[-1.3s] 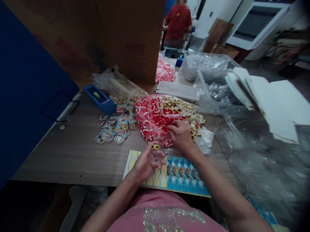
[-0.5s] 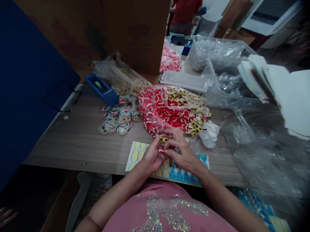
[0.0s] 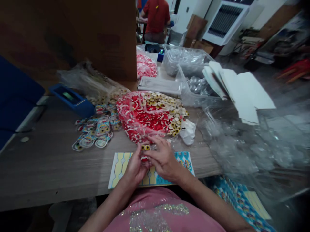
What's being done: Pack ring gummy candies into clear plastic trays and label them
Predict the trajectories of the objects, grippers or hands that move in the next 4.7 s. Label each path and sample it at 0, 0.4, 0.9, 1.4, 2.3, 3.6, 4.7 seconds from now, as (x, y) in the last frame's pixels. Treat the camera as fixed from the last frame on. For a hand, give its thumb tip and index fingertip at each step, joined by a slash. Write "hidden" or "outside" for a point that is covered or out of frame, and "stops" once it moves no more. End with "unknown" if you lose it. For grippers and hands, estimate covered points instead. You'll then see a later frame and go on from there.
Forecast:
clear plastic candy tray: (146, 153) (151, 156) (151, 158) (150, 158) (149, 155) (154, 160) (150, 165)
yellow eyes gummy candy: (146, 148) (152, 150) (152, 152) (150, 152) (148, 149) (155, 158) (152, 165)
red and white mouth gummy candy: (144, 159) (150, 162) (149, 164) (149, 164) hidden hidden hidden
clear plastic tray lid: hidden (186, 151) (179, 148) (182, 152) (156, 157) (154, 159) (150, 164)
left hand: (141, 142)/(147, 144) (150, 144)/(154, 146) (151, 148)/(153, 148) (156, 151)/(154, 149) (157, 153)/(151, 145) (157, 166)/(158, 150) (150, 168)/(150, 172)
right hand: (151, 155)/(145, 153) (187, 151)/(187, 151) (179, 151)/(177, 152) (186, 156)/(181, 156) (160, 167)/(157, 160) (160, 157)/(158, 154) (162, 156)/(161, 153)

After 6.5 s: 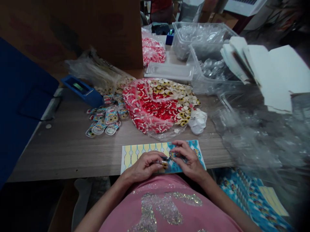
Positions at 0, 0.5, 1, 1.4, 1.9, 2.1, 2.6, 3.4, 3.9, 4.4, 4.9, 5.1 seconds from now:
clear plastic candy tray: (163, 163) (154, 149) (160, 147) (157, 143) (152, 139) (153, 138) (152, 140) (152, 142) (151, 143) (151, 144) stops
yellow eyes gummy candy: (164, 164) (156, 145) hidden hidden hidden hidden hidden hidden hidden hidden hidden hidden
clear plastic tray lid: (163, 162) (154, 148) (160, 146) (157, 142) (152, 138) (153, 137) (152, 139) (152, 142) (151, 143) (151, 143) stops
blue label sticker: (172, 157) (176, 157) (187, 124) (179, 121) (153, 138) (151, 138) (148, 141) (143, 146) (143, 148) stops
left hand: (162, 166)/(166, 168) (154, 148)/(154, 149) (166, 149)/(165, 148) (162, 143)/(160, 144) (156, 138)/(154, 141) (156, 137)/(155, 140) (155, 139)/(154, 142) (154, 142)/(152, 146) (153, 144)/(152, 147) (152, 145)/(151, 148) stops
right hand: (173, 157)/(169, 152) (186, 153)/(186, 154) (170, 140)/(180, 122) (168, 136)/(173, 128) (166, 138)/(167, 139) (161, 136)/(162, 138) (161, 138)/(162, 140) (158, 141)/(159, 144) (158, 143)/(159, 147) (158, 144)/(159, 149) (157, 143)/(155, 141) (158, 145)/(153, 142)

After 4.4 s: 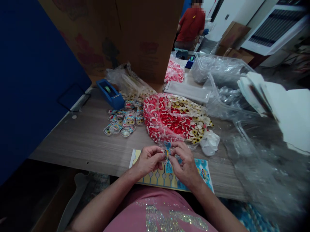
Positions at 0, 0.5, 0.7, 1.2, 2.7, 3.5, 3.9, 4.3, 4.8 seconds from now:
clear plastic candy tray: (165, 153) (163, 153) (164, 155) (163, 156) (162, 150) (162, 155) (170, 173) (173, 177) (163, 165)
yellow eyes gummy candy: hidden hidden hidden hidden (160, 146) (162, 155) (170, 174) (173, 180) (163, 164)
clear plastic tray lid: (165, 153) (163, 153) (164, 155) (163, 155) (162, 150) (162, 155) (170, 174) (173, 178) (163, 165)
blue label sticker: (168, 155) (165, 153) (166, 155) (164, 158) (164, 151) (167, 163) (168, 170) (167, 171) (163, 167)
left hand: (166, 155)/(164, 158) (164, 153)/(161, 157) (165, 155)/(162, 159) (164, 160)/(163, 165) (161, 152)/(157, 152) (160, 162)/(165, 156) (159, 174)/(169, 169) (162, 179)/(169, 178) (158, 166)/(160, 166)
right hand: (172, 155)/(172, 160) (170, 154)/(169, 152) (171, 156)/(169, 152) (171, 154)/(166, 154) (167, 153)/(169, 140) (170, 155)/(168, 152) (174, 173)/(167, 168) (176, 178)/(170, 173) (167, 169)/(165, 157)

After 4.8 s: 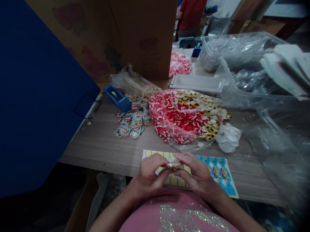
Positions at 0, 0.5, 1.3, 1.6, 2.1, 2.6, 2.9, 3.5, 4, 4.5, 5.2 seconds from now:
clear plastic candy tray: hidden hidden hidden hidden hidden (214, 146) (204, 151) (168, 146) (158, 146) stops
clear plastic candy tray: hidden hidden hidden (224, 140) (223, 137) (219, 147) (208, 151) (216, 144) (186, 150) (186, 148) (176, 146)
right hand: (178, 170)/(174, 159) (225, 163)/(219, 162) (224, 148)/(225, 150) (225, 148)/(225, 150) (223, 141)/(222, 143) (223, 153)/(224, 155) (210, 159)/(211, 159) (216, 149)/(214, 154) (190, 153)/(188, 157) (188, 148)/(187, 152) (187, 125)/(188, 129)

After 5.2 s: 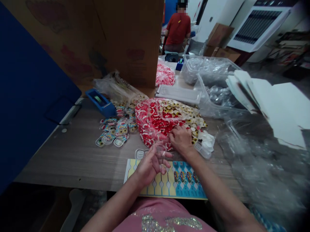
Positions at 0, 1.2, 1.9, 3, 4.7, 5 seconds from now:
clear plastic candy tray: (160, 155) (160, 163) (165, 157) (160, 159) (164, 161) (164, 163)
red and white mouth gummy candy: hidden (160, 154) (166, 151) (160, 151) (163, 154) (163, 155)
yellow eyes gummy candy: hidden (189, 141) (163, 163) (160, 165) (164, 167) (164, 168)
left hand: (156, 146)/(163, 144) (161, 152)/(161, 152) (164, 149)/(167, 146) (158, 151)/(160, 145) (167, 157)/(165, 153) (167, 160)/(164, 153)
right hand: (171, 133)/(172, 136) (190, 140)/(188, 141) (168, 160)/(166, 163) (163, 162)/(159, 163) (211, 141)/(208, 139) (211, 139)/(209, 140)

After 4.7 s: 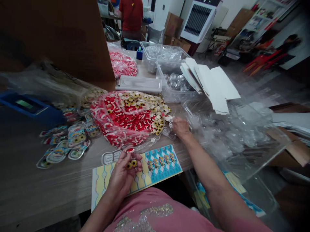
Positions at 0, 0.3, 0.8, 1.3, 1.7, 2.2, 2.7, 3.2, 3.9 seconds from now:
clear plastic candy tray: (132, 159) (131, 160) (130, 161) (130, 162) (132, 161) (137, 165) (136, 164) (135, 165) (139, 164)
red and white mouth gummy candy: (130, 151) (130, 152) (129, 153) (130, 154) (131, 153) (138, 156) (137, 158) (137, 156) (139, 156)
yellow eyes gummy candy: (132, 164) (132, 166) (131, 167) (131, 168) (133, 167) (137, 172) (135, 170) (133, 168) (140, 170)
clear plastic tray lid: hidden hidden hidden (180, 147) (183, 143) (138, 159) (136, 163) (135, 164) (139, 163)
left hand: (134, 153)/(133, 149) (134, 156)/(132, 150) (134, 156)/(132, 151) (133, 157)/(132, 152) (134, 155)/(134, 151) (131, 155)/(144, 157) (139, 168)/(136, 147) (139, 172)/(133, 148) (140, 168)/(142, 155)
right hand: (175, 124)/(173, 123) (174, 123)/(174, 123) (175, 124)/(173, 124) (179, 148)/(178, 147) (187, 150)/(183, 150) (144, 156)/(136, 157) (142, 161)/(138, 156) (139, 159)/(134, 150) (142, 155)/(139, 150)

